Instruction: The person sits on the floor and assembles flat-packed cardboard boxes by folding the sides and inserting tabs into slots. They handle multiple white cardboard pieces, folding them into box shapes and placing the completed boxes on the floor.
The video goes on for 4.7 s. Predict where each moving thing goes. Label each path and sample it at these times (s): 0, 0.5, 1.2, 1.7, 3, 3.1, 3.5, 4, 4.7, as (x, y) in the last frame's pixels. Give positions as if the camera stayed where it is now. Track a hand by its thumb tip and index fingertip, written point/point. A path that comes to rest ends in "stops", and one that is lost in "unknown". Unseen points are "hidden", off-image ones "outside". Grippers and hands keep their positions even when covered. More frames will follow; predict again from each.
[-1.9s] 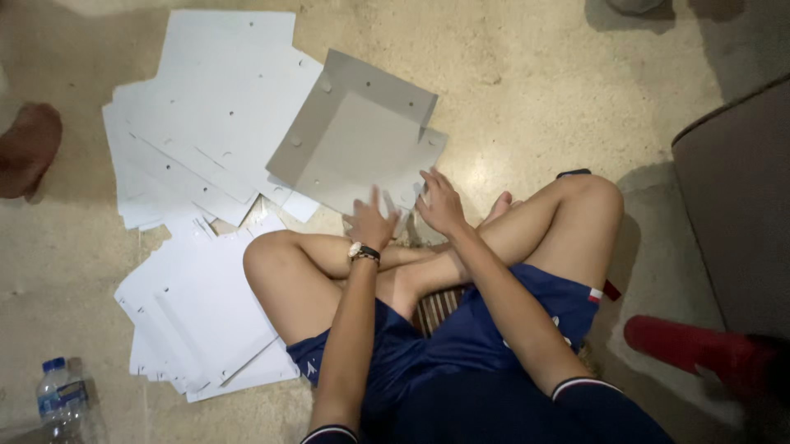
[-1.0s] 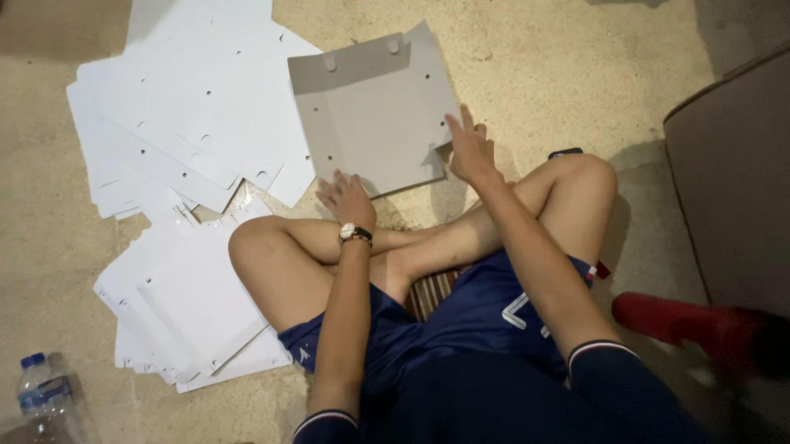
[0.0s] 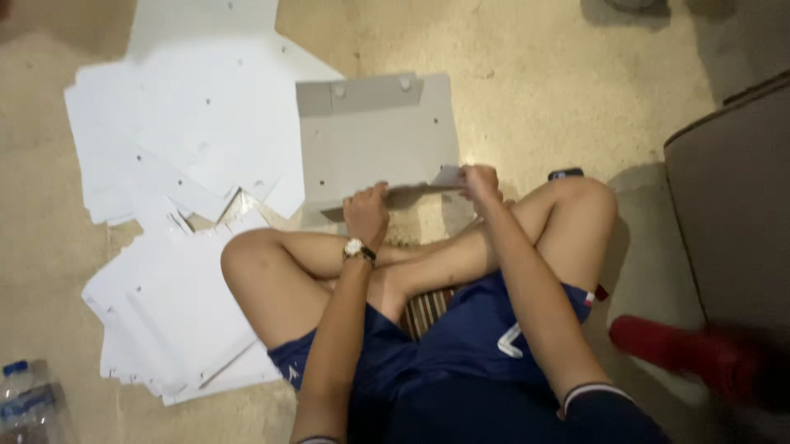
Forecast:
grey and white cardboard box: (377, 138) (361, 138) (363, 149) (373, 159) (359, 146) (356, 143) (357, 145) stops
left hand: (381, 195)/(386, 188) (377, 188)/(374, 188) (394, 204)/(390, 203) (418, 222)/(403, 195) (399, 182)/(397, 168) (391, 184)/(393, 171) (395, 190)/(405, 181) (400, 198)/(410, 186) (407, 194)/(413, 184)
right hand: (463, 172)/(460, 174) (444, 174)/(442, 176) (434, 199)/(435, 192) (438, 188)/(444, 181) (423, 197)/(422, 195) (417, 196)/(417, 193) stops

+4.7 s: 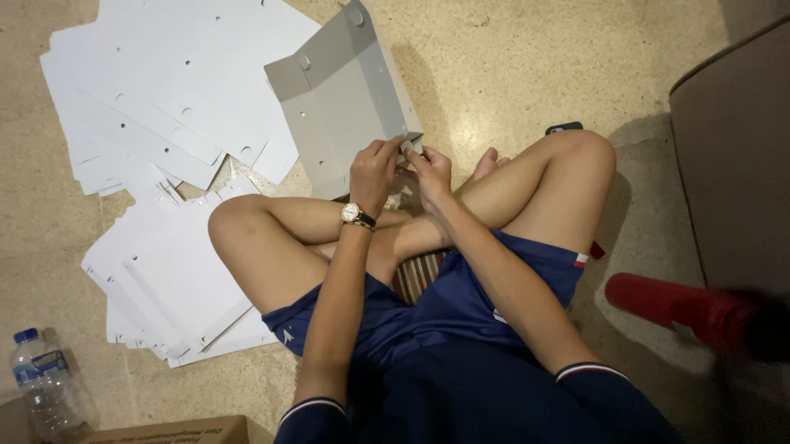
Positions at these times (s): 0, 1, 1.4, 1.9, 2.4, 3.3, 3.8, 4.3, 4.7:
grey and white cardboard box: (343, 104) (342, 108) (342, 118) (344, 117) (370, 111) (378, 90) (374, 97) (369, 102) (367, 104)
left hand: (395, 150)/(401, 139) (406, 155)/(410, 144) (398, 167)/(400, 166) (396, 174)/(400, 165) (363, 183)/(359, 170) (377, 176)/(378, 174) (377, 171)/(372, 169) (374, 171)/(370, 171) (400, 169)/(394, 167)
right hand: (404, 151)/(406, 149) (408, 147)/(408, 151) (417, 168)/(426, 144) (414, 180)/(406, 158) (402, 172)/(392, 159) (423, 141)/(455, 126) (426, 146)/(424, 150) (415, 155)/(414, 157) (417, 167)/(416, 166)

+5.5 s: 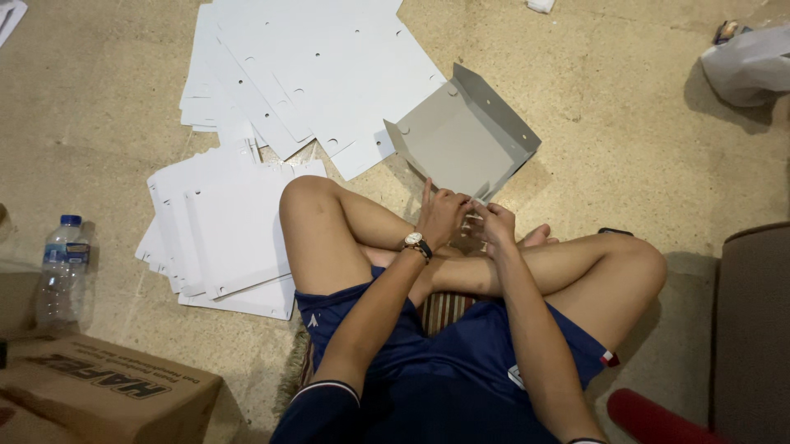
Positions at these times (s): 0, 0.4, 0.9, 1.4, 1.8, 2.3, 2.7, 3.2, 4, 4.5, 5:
grey and white cardboard box: (460, 138) (461, 138) (463, 137) (468, 133) (470, 135) (473, 135) (469, 136) (463, 147) (456, 164) (450, 158) (434, 162)
left hand: (471, 205)/(469, 200) (470, 203)/(470, 197) (470, 204)/(473, 196) (472, 202)/(477, 193) (474, 203)/(476, 195) (475, 203)/(479, 196) (475, 207)/(476, 201) (454, 215)/(457, 214) (414, 191)/(424, 160) (439, 218)/(450, 214) (461, 220)/(470, 217)
right hand: (472, 202)/(475, 206) (466, 205)/(472, 207) (469, 205)/(476, 205) (472, 199)/(476, 201) (474, 200)/(477, 203) (475, 200)/(477, 204) (475, 203)/(473, 207) (481, 211)/(479, 213) (499, 203)/(532, 204) (488, 215)/(518, 206) (489, 205)/(496, 208)

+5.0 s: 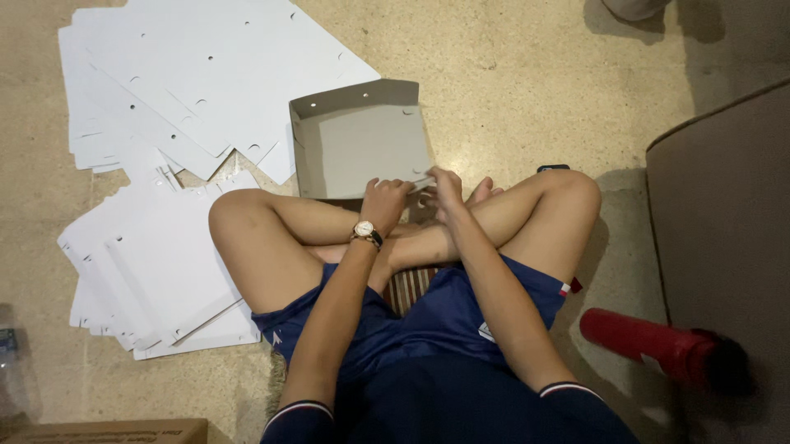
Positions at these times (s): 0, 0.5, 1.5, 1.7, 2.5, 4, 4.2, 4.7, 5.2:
grey and white cardboard box: (359, 142) (365, 144) (355, 133) (352, 132) (353, 140) (352, 137) (353, 134) (354, 131) (389, 135)
left hand: (402, 194)/(411, 189) (398, 182)/(402, 180) (386, 170)/(376, 149) (389, 173)/(375, 146) (400, 186)/(396, 153) (398, 186)/(397, 169) (401, 186)/(402, 167) (406, 184)/(407, 161) (405, 193)/(404, 193)
right hand: (425, 172)/(433, 173) (424, 172)/(428, 174) (413, 169)/(420, 159) (408, 169)/(414, 160) (403, 171)/(411, 162) (402, 172)/(410, 162) (403, 170)/(411, 161) (413, 166)/(413, 162) (444, 156)/(453, 155)

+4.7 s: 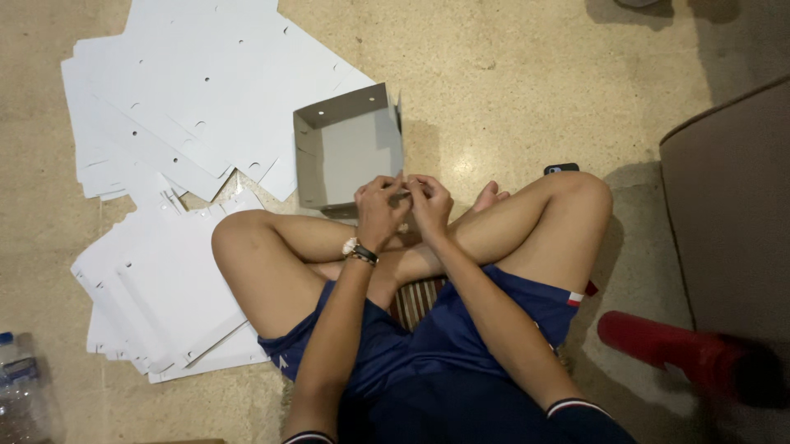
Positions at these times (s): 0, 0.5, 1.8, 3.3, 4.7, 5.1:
grey and white cardboard box: (349, 148) (384, 148) (373, 159) (373, 159) (473, 83) (484, 70)
left hand: (406, 198)/(406, 174) (406, 206)/(405, 206) (427, 173)/(433, 155) (441, 179)/(444, 155) (365, 199)/(344, 172) (343, 183)/(327, 170)
right hand: (412, 179)/(412, 175) (444, 166)/(454, 164) (442, 171)/(451, 159) (437, 167)/(445, 150) (446, 121)/(452, 141) (392, 169)/(403, 162)

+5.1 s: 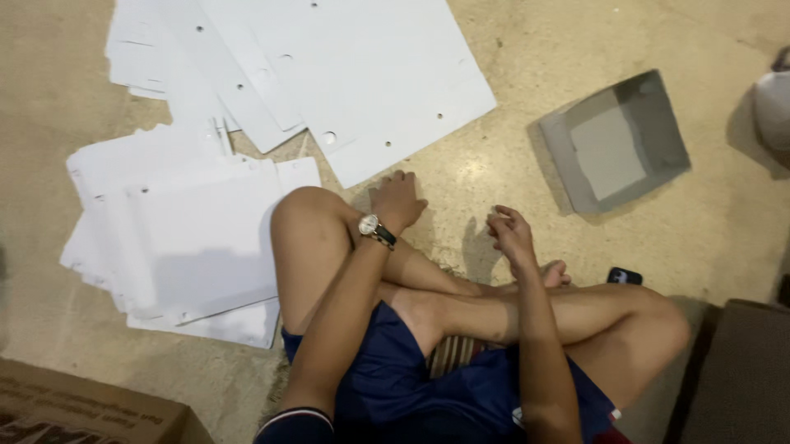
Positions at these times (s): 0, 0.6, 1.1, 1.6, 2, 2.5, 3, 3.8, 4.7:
grey and white cardboard box: (614, 143) (614, 143) (614, 143) (625, 145) (695, 123) stops
flat white and grey cardboard blank: (360, 52) (368, 51) (383, 48) (395, 83) (466, 158) (506, 120) (498, 158) (456, 159) (471, 161)
left hand: (426, 203)/(411, 177) (374, 158)/(327, 135) (367, 136)/(356, 140) (403, 155)/(388, 145) (522, 218)/(504, 204) (613, 288)/(592, 232) (485, 256)/(429, 205) (455, 250)/(450, 217) (462, 258)/(490, 246)
right hand: (490, 218)/(498, 210) (493, 224)/(501, 215) (518, 234)/(528, 227) (618, 195)/(603, 202) (539, 258)/(580, 222) (573, 244)/(559, 251) (535, 234)/(533, 231) (557, 248)/(563, 233) (552, 247)/(563, 237)

